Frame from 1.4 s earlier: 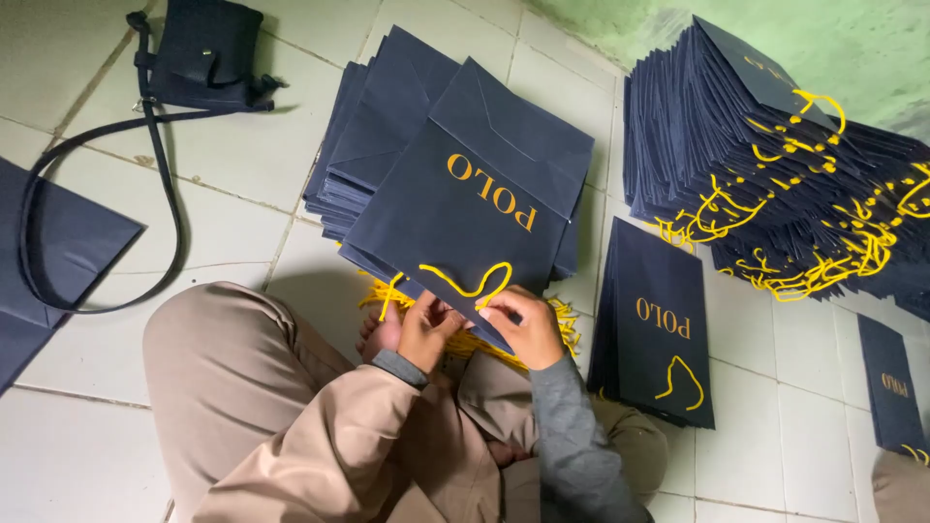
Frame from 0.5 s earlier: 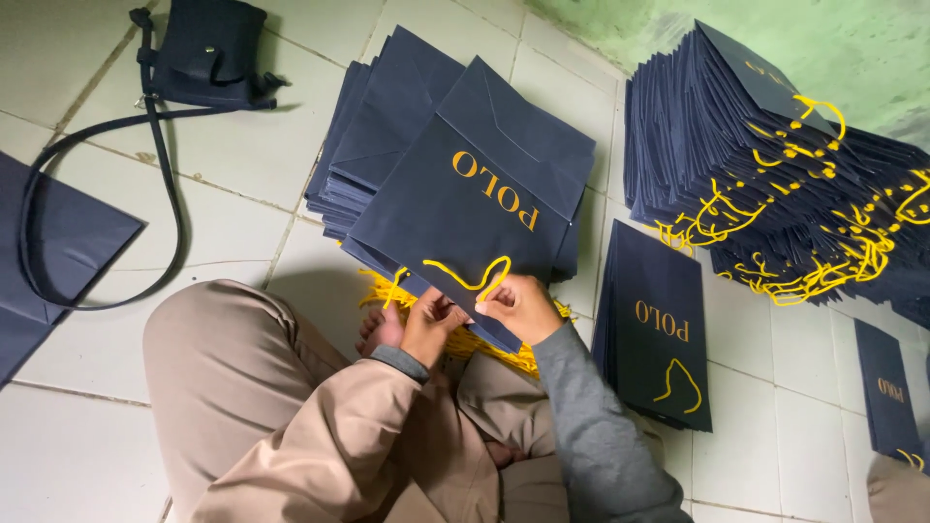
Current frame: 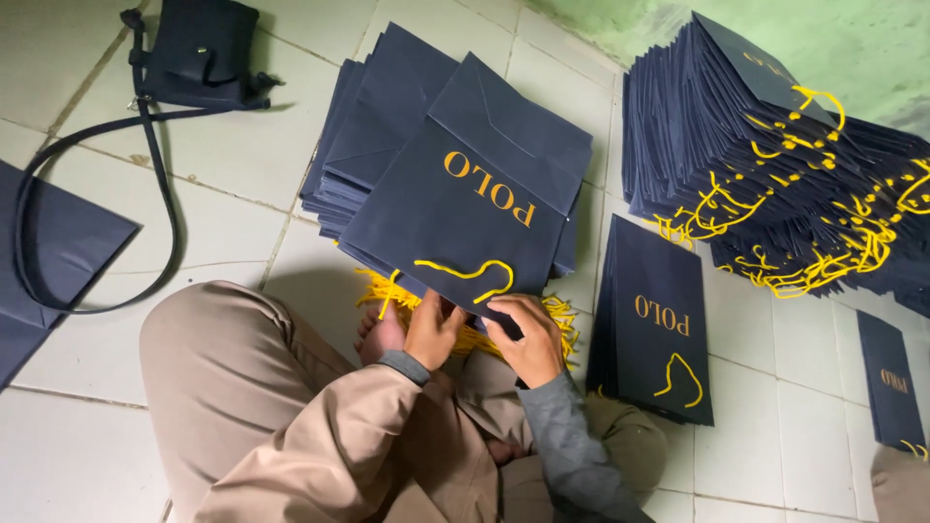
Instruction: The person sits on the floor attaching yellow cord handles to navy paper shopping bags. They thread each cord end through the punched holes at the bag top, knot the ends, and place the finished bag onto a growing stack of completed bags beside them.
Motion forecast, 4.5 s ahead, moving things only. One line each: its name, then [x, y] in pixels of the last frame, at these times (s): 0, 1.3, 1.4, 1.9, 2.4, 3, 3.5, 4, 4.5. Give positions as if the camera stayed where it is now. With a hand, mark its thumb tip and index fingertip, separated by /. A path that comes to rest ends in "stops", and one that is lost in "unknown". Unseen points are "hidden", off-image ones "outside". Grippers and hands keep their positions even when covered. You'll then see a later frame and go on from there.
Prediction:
navy POLO paper bag: [471, 196] [483, 178] stops
yellow cord handle: [472, 273] [467, 262] [467, 260] [466, 262] [457, 260] stops
left hand: [466, 311]/[462, 288] [459, 335]/[471, 312] [455, 329]/[461, 308] [449, 317]/[452, 325] [453, 321]/[453, 319] [446, 312]/[446, 312] [446, 306]/[446, 301] [448, 307]/[444, 304] [436, 299]/[439, 300]
right hand: [488, 317]/[487, 306] [468, 362]/[466, 352] [482, 338]/[478, 331] [465, 346]/[459, 345] [458, 315]/[456, 315] [455, 307]/[454, 300] [458, 307]/[456, 302] [452, 310]/[453, 299] [469, 308]/[451, 303]

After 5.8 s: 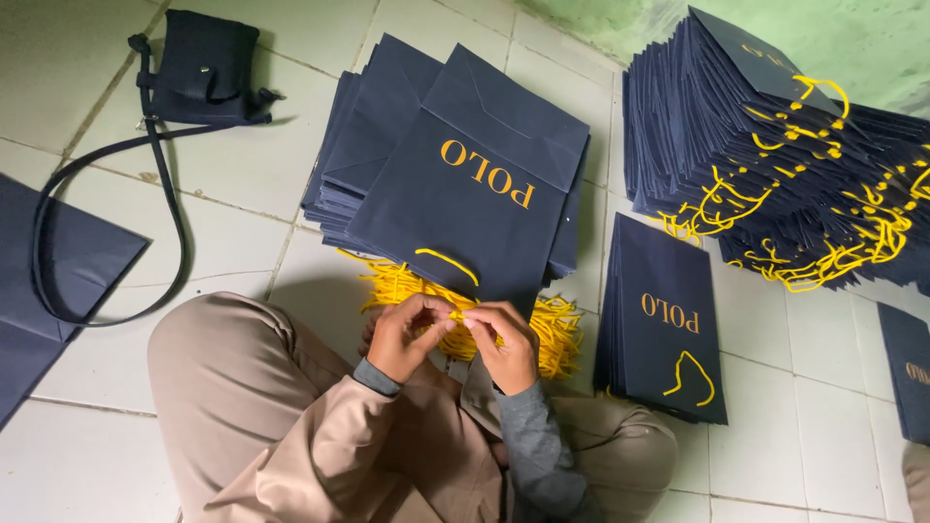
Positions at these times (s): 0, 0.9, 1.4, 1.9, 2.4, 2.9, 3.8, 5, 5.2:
yellow cord handle: [461, 267] [460, 267] [461, 268] [462, 268] [449, 264] [401, 283] stops
left hand: [455, 325]/[449, 313] [451, 321]/[449, 321] [444, 316]/[444, 316] [399, 303]/[383, 273] [426, 299]/[423, 295] [403, 287]/[403, 284] [388, 283]/[383, 280] stops
right hand: [469, 318]/[462, 311] [447, 327]/[457, 316] [454, 324]/[449, 313] [463, 330]/[461, 317] [428, 320]/[423, 314] [409, 276]/[403, 276] [404, 280]/[399, 279] [407, 287]/[389, 265] [407, 291]/[393, 253]

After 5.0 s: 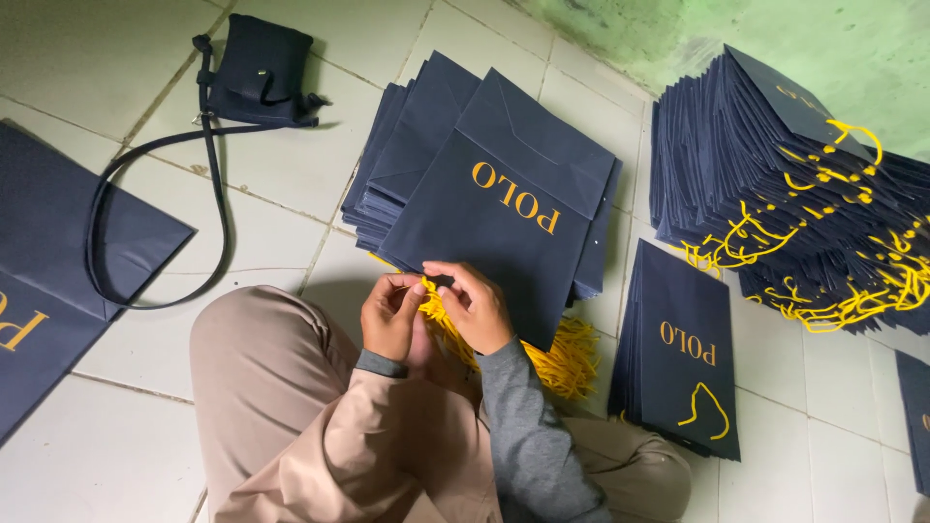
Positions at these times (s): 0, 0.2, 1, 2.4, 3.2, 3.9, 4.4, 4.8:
navy POLO paper bag: [500, 206] [500, 206] [500, 206] [500, 206] [500, 206] [518, 198] [522, 199] [516, 208]
yellow cord handle: [427, 285] [427, 284] [437, 286] [465, 269] [463, 273] [505, 238] [540, 255] [527, 255]
left hand: [420, 284]/[416, 280] [420, 287]/[416, 283] [432, 291]/[425, 278] [434, 302]/[434, 298] [435, 292]/[433, 275] [452, 304]/[453, 287] [468, 335]/[476, 305] [441, 302]/[450, 306]
right hand: [441, 290]/[426, 267] [440, 294]/[431, 256] [447, 288]/[446, 275] [449, 283]/[445, 284] [466, 285]/[466, 282] [499, 293]/[497, 274] [577, 285]/[564, 276] [545, 279]/[568, 252]

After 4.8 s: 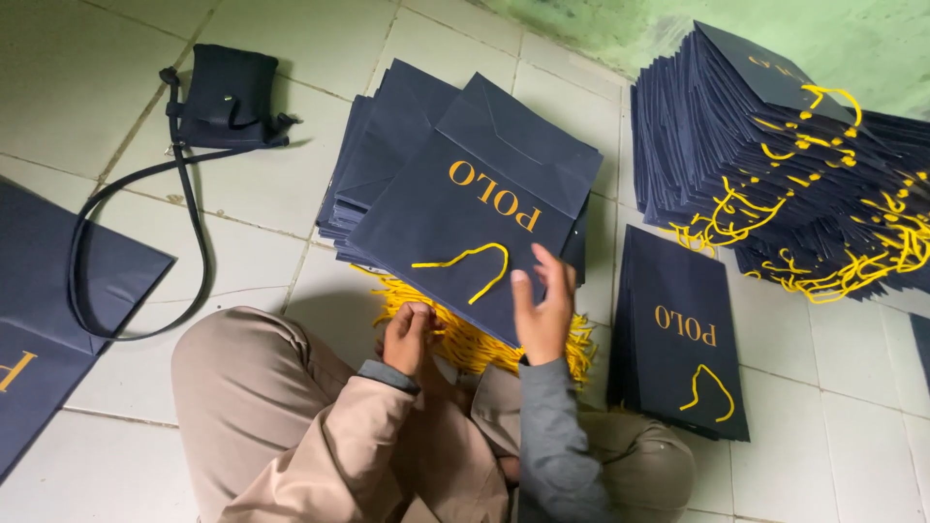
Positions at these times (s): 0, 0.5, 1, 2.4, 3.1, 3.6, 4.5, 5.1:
navy POLO paper bag: [478, 206] [477, 214] [608, 179] [513, 188] [513, 188] [513, 188] [498, 218] [486, 224]
yellow cord handle: hidden hidden hidden [453, 320] [495, 321] [492, 346] [489, 304] [492, 322]
left hand: [424, 309]/[433, 312] [398, 324]/[393, 345] [494, 342]/[490, 309] [450, 326]/[450, 310] [410, 297]/[412, 287] [494, 348]/[492, 335] [461, 321]/[454, 307] [463, 326]/[454, 308]
right hand: [517, 274]/[535, 245] [387, 281]/[377, 230] [614, 307]/[675, 294] [465, 332]/[467, 325] [583, 352]/[583, 344] [498, 352]/[500, 339] [474, 302]/[467, 296] [464, 306]/[456, 304]

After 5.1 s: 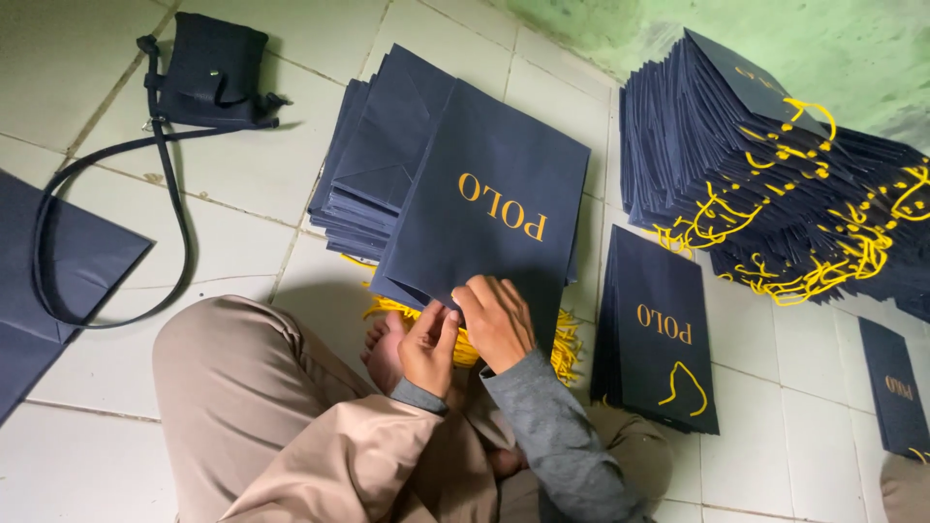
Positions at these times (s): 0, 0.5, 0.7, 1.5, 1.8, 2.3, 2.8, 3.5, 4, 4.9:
yellow cord handle: [486, 315] [487, 329] [473, 302] [463, 288] [490, 298] [496, 250] [481, 249] [470, 241] stops
left hand: [455, 318]/[447, 299] [442, 309]/[447, 310] [438, 305]/[437, 309] [441, 319]/[444, 315] [470, 316]/[477, 317] [462, 308]/[467, 307] [469, 311]/[474, 308] [473, 321]/[475, 323] [465, 317]/[470, 321] [479, 314]/[477, 297]
right hand: [461, 297]/[453, 295] [456, 301]/[458, 293] [453, 321]/[454, 279] [476, 313]/[475, 294] [543, 335]/[535, 318] [539, 313]/[540, 305] [499, 317]/[496, 310] [490, 305]/[499, 306] [483, 307]/[485, 304] [493, 338]/[520, 270]

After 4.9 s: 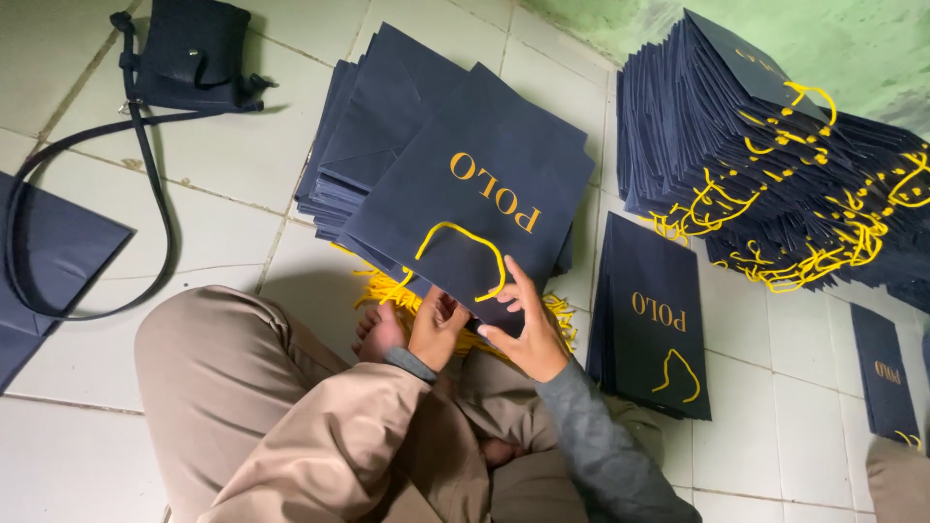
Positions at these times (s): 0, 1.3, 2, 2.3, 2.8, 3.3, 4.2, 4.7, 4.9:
navy POLO paper bag: [474, 202] [482, 193] [483, 174] stops
yellow cord handle: [459, 230] [472, 215] [459, 241] [461, 243] [447, 240] stops
left hand: [468, 304]/[467, 287] [466, 306]/[456, 282] [475, 330]/[476, 316] [463, 309]/[482, 320] [446, 316]/[444, 310] [442, 301]/[449, 296] [438, 295]/[436, 295] stops
right hand: [484, 329]/[511, 260] [515, 283]/[510, 272] [486, 330]/[478, 320] [471, 338]/[466, 334] [452, 310]/[453, 315] [454, 290]/[468, 282] [456, 292]/[454, 292] [444, 300]/[449, 289] [450, 297]/[450, 294]

